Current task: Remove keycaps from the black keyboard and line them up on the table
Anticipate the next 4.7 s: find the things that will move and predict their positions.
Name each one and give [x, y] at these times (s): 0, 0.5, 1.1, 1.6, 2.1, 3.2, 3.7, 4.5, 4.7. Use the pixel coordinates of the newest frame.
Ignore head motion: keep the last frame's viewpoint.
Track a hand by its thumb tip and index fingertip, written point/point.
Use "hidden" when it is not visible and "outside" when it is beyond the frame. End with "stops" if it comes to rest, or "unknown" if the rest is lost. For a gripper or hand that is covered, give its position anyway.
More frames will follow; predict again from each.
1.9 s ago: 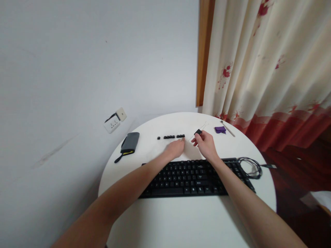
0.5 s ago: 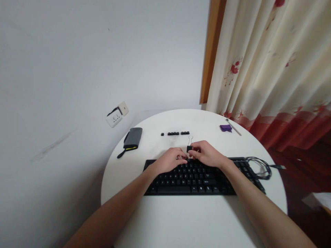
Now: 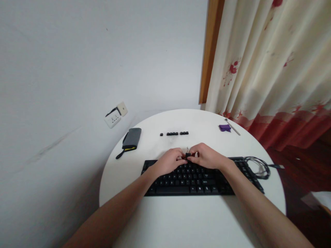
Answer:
wire keycap puller with black handle: [188, 155] [191, 147] [191, 143] [192, 139] [196, 136] [212, 127] stops
black keycap: hidden hidden [186, 153] [185, 150] [186, 149] [193, 136] [189, 131] stops
left hand: [187, 162]/[186, 162] [188, 162]/[188, 161] [188, 158]/[189, 155] [187, 153]/[190, 149] [187, 152]/[189, 149] [194, 139]/[194, 137] [191, 134]/[191, 132] [191, 132]/[189, 128] [183, 124]/[183, 123]
right hand: [189, 159]/[193, 163] [187, 150]/[189, 155] [187, 144]/[188, 149] [189, 140]/[190, 146] [193, 135]/[194, 142] [210, 126]/[208, 131] stops

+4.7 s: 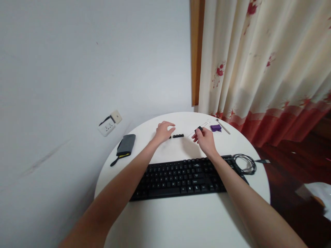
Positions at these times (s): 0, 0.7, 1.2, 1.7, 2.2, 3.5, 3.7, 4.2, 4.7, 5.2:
wire keycap puller with black handle: [199, 130] [197, 131] [179, 147] [179, 150] [177, 155] [178, 149] [179, 149] [180, 146] [182, 142] [182, 141]
black keyboard: [187, 177] [184, 178] [180, 177] stops
left hand: [174, 128]/[175, 127] [186, 198]/[187, 158] [177, 162]/[179, 160] [178, 162]/[179, 163] [179, 164]/[178, 163] [179, 163]/[180, 163] [179, 163]/[179, 163] [180, 163]/[179, 164] [178, 157]/[179, 152] [179, 156]/[181, 152]
right hand: [196, 129]/[195, 134] [194, 131]/[193, 136] [177, 149]/[179, 154] [176, 153]/[178, 158] [176, 158]/[183, 163] [177, 151]/[181, 157] [177, 151]/[181, 157] [178, 149]/[181, 154] [179, 144]/[180, 148] [179, 142]/[182, 147]

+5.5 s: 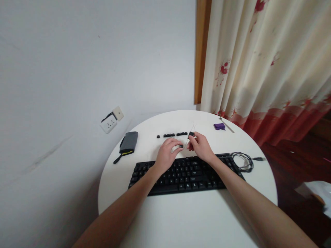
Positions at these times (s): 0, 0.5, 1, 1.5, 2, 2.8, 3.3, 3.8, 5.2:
wire keycap puller with black handle: [191, 135] [205, 127] [209, 124] [208, 124] [208, 124] [191, 141] [188, 148] [187, 151] [190, 138]
black keycap: [182, 146] [173, 151] [191, 135] [188, 131] [188, 131] [190, 133] stops
left hand: [182, 149]/[183, 146] [176, 155]/[176, 153] [192, 138]/[192, 136] [191, 135]/[191, 133] [191, 135]/[191, 133] [183, 155]/[186, 156] [189, 161]/[190, 160] [188, 160]/[188, 161] [186, 153]/[188, 148]
right hand: [188, 135]/[191, 141] [203, 127]/[202, 132] [207, 124]/[206, 130] [206, 124]/[206, 129] [206, 124]/[206, 130] [189, 143]/[191, 146] [188, 152]/[189, 156] [187, 155]/[189, 158] [186, 140]/[188, 145]

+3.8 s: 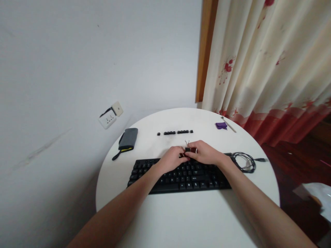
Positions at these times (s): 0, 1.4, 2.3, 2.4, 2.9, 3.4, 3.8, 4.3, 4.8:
wire keycap puller with black handle: [188, 149] [192, 136] [218, 121] [219, 121] [222, 119] [220, 119] [218, 120] stops
black keycap: hidden [187, 149] [176, 150] [178, 148] [198, 133] [194, 130] stops
left hand: [189, 159]/[189, 159] [187, 152]/[190, 147] [179, 153]/[180, 151] [180, 152]/[180, 150] [198, 136]/[198, 135] [196, 133]/[195, 131] [195, 133]/[194, 131] stops
right hand: [188, 154]/[190, 157] [188, 138]/[190, 144] [215, 120]/[211, 127] [217, 119]/[212, 126] [220, 118]/[214, 126] [217, 119]/[212, 127] [215, 120]/[211, 127] stops

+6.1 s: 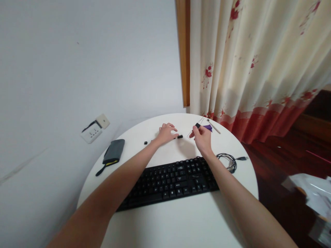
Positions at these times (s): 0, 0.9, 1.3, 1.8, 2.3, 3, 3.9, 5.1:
wire keycap puller with black handle: [198, 126] [177, 153] [178, 152] [177, 149] [172, 147] [175, 142] [194, 130] [204, 125]
black keycap: hidden hidden hidden hidden [168, 158] [171, 154] [168, 156] [183, 134]
left hand: [178, 134]/[177, 132] [176, 165]/[177, 166] [179, 164]/[178, 166] [178, 163]/[179, 165] [171, 161]/[171, 162] [171, 157]/[174, 155] [169, 159]/[170, 157] [187, 137]/[186, 136]
right hand: [195, 126]/[192, 133] [174, 158]/[177, 162] [177, 158]/[179, 162] [175, 153]/[178, 157] [169, 150]/[172, 155] [171, 144]/[173, 148] [191, 130]/[190, 135] [202, 124]/[199, 129]

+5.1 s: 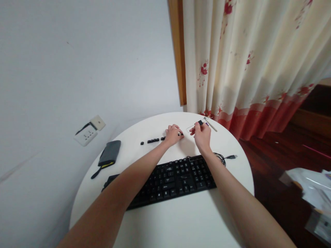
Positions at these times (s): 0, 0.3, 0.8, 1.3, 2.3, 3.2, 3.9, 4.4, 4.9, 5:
wire keycap puller with black handle: [200, 123] [199, 124] [198, 124] [198, 124] [171, 149] [172, 151] [171, 145] stops
left hand: [184, 136]/[183, 135] [183, 136]/[182, 135] [183, 137]/[181, 135] [182, 137]/[181, 135] [168, 162]/[171, 162] [173, 166]/[173, 166] [170, 160]/[170, 155] stops
right hand: [197, 122]/[194, 128] [196, 123]/[193, 129] [195, 123]/[193, 129] [195, 124]/[192, 130] [168, 153]/[172, 157] [170, 156]/[173, 160] [168, 148]/[171, 152] stops

